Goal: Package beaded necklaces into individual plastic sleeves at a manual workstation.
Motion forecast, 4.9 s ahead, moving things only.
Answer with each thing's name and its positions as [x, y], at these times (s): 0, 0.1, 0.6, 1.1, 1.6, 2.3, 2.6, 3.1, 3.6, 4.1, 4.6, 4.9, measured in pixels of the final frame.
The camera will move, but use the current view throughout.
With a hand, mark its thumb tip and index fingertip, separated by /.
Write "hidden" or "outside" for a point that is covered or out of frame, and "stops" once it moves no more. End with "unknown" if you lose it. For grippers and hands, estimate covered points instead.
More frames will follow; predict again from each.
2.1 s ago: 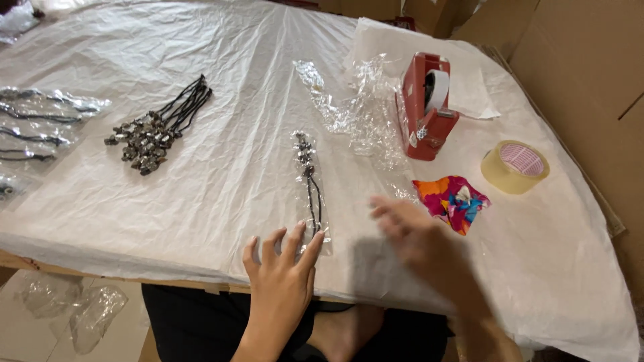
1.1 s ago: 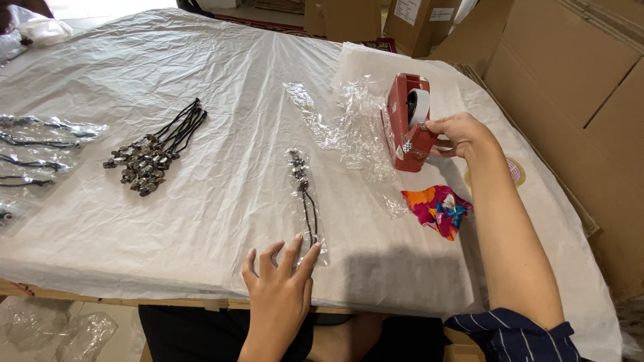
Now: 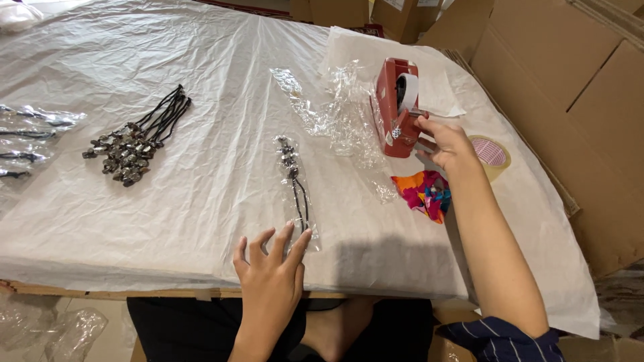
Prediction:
right hand: [417, 119]/[417, 121] [420, 117]/[413, 129] [414, 114]/[405, 122] [414, 118]/[404, 127] [444, 115]/[399, 133] [418, 116]/[412, 119] [418, 118]/[413, 121] [417, 116]/[409, 123] [421, 124]/[403, 127] [366, 143]/[363, 141] [316, 181]/[310, 150] [317, 176]/[314, 175]

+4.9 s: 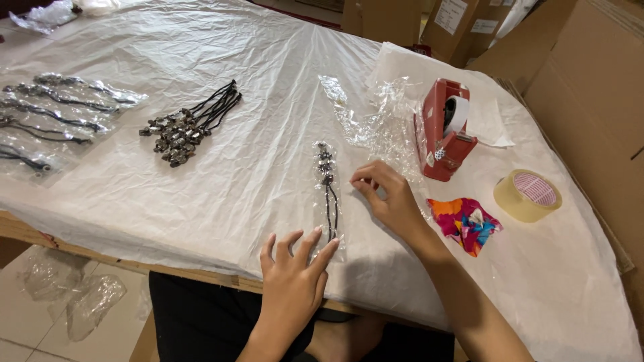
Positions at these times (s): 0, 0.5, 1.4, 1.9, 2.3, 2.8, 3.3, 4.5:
left hand: [325, 264]/[337, 241] [326, 262]/[339, 237] [323, 262]/[337, 232] [318, 260]/[321, 227] [339, 263]/[336, 239] [335, 263]/[337, 241] stops
right hand: [354, 183]/[352, 181] [339, 206]/[332, 205] [343, 231]/[337, 186] [337, 237]/[335, 189] [337, 237]/[333, 190] [336, 212]/[334, 216] [331, 215]/[332, 219] [345, 212]/[330, 208]

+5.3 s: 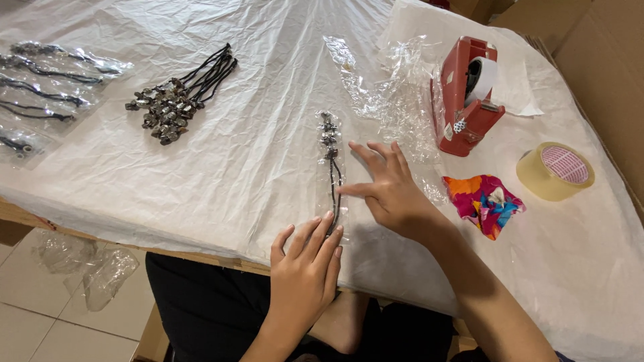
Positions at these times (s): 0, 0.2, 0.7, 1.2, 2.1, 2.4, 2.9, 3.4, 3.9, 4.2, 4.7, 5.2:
beaded necklace in clear plastic sleeve: [333, 174] [333, 173] [332, 174] [331, 174] [270, 244] [298, 258] [319, 259] [326, 258] [321, 259] [170, 214] outside outside
left hand: [339, 248]/[343, 228] [339, 249]/[343, 228] [338, 250]/[343, 227] [342, 253]/[346, 229] [227, 294]/[237, 277] [252, 321]/[282, 313] [311, 320]/[307, 314] [315, 325]/[304, 304] [339, 232]/[331, 200] [240, 157]/[185, 138] outside outside
right hand: [367, 192]/[337, 196] [362, 201]/[330, 213] [365, 190]/[329, 190] [357, 176]/[345, 153] [338, 201]/[325, 182] [340, 192]/[322, 172] [336, 190]/[339, 178] [340, 185]/[348, 172] [352, 191]/[348, 157] [312, 247]/[296, 212] [313, 239]/[302, 229] [312, 245]/[301, 240]

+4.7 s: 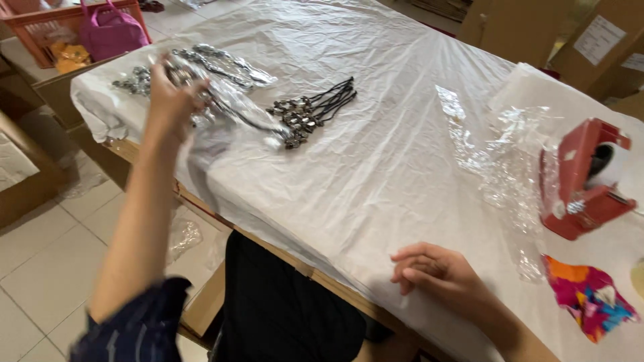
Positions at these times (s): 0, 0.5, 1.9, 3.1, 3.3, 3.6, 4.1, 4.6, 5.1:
beaded necklace in clear plastic sleeve: [221, 101] [171, 83] [222, 76] stops
empty clear plastic sleeve: hidden hidden hidden [509, 171] [483, 168] [451, 155] [467, 145] [470, 170] [485, 172]
left hand: [207, 79]/[155, 54] [171, 71]/[128, 37] [277, 79]/[260, 54] [476, 162]/[458, 121] [458, 135]/[451, 118] [409, 98]/[407, 99] [398, 96]/[394, 99] [414, 95]/[403, 109] [444, 166]/[446, 153]
right hand: [406, 274]/[395, 261] [403, 279]/[393, 271] [412, 271]/[401, 266] [547, 176]/[548, 168] [513, 188]/[509, 177] [497, 199]/[504, 181] [553, 174]/[568, 167] [545, 179]/[552, 191] [617, 181]/[615, 164]

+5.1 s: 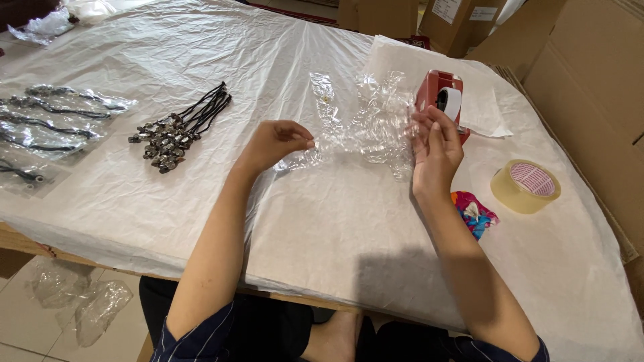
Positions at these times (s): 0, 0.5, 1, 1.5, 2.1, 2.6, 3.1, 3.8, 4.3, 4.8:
empty clear plastic sleeve: [347, 144] [346, 139] [339, 138] [363, 168] [298, 156] [293, 174] [293, 175] [294, 172] [305, 154] [300, 145]
left hand: [314, 148]/[314, 136] [313, 141]/[311, 130] [306, 138]/[305, 129] [327, 133]/[337, 139] [268, 109]/[267, 104] [272, 135]/[268, 118] [287, 136]/[284, 124] [281, 134]/[281, 129] [332, 178]/[333, 145] [338, 166]/[334, 162]
right hand: [436, 123]/[432, 110] [419, 123]/[418, 122] [420, 120]/[414, 121] [384, 138]/[387, 128] [315, 190]/[310, 187] [304, 206]/[302, 202] [309, 222]/[300, 212] [314, 204]/[311, 203] [343, 171]/[353, 158] [351, 160]/[363, 148]

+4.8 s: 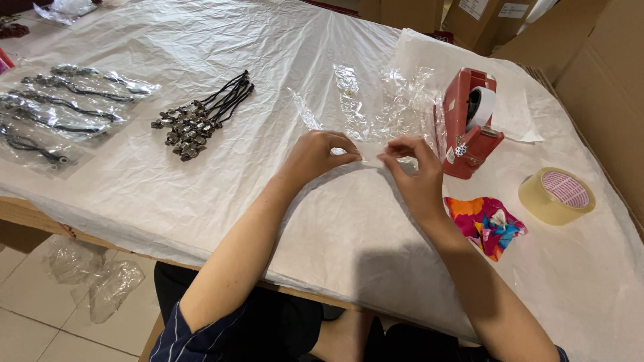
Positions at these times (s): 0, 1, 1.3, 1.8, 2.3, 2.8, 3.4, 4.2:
empty clear plastic sleeve: [324, 136] [314, 133] [312, 135] [310, 136] [306, 147] [298, 147] [289, 150] [276, 140]
left hand: [361, 160]/[357, 156] [360, 156]/[352, 150] [358, 157]/[351, 152] [360, 167]/[353, 161] [367, 169]/[373, 143] [358, 174]/[360, 155] [369, 185]/[366, 160] [362, 170]/[358, 156]
right hand: [377, 154]/[391, 143] [383, 149]/[389, 147] [379, 153]/[388, 151] [363, 175]/[364, 167] [360, 179]/[364, 150] [359, 185]/[358, 178] [355, 184]/[357, 177] [342, 170]/[342, 164]

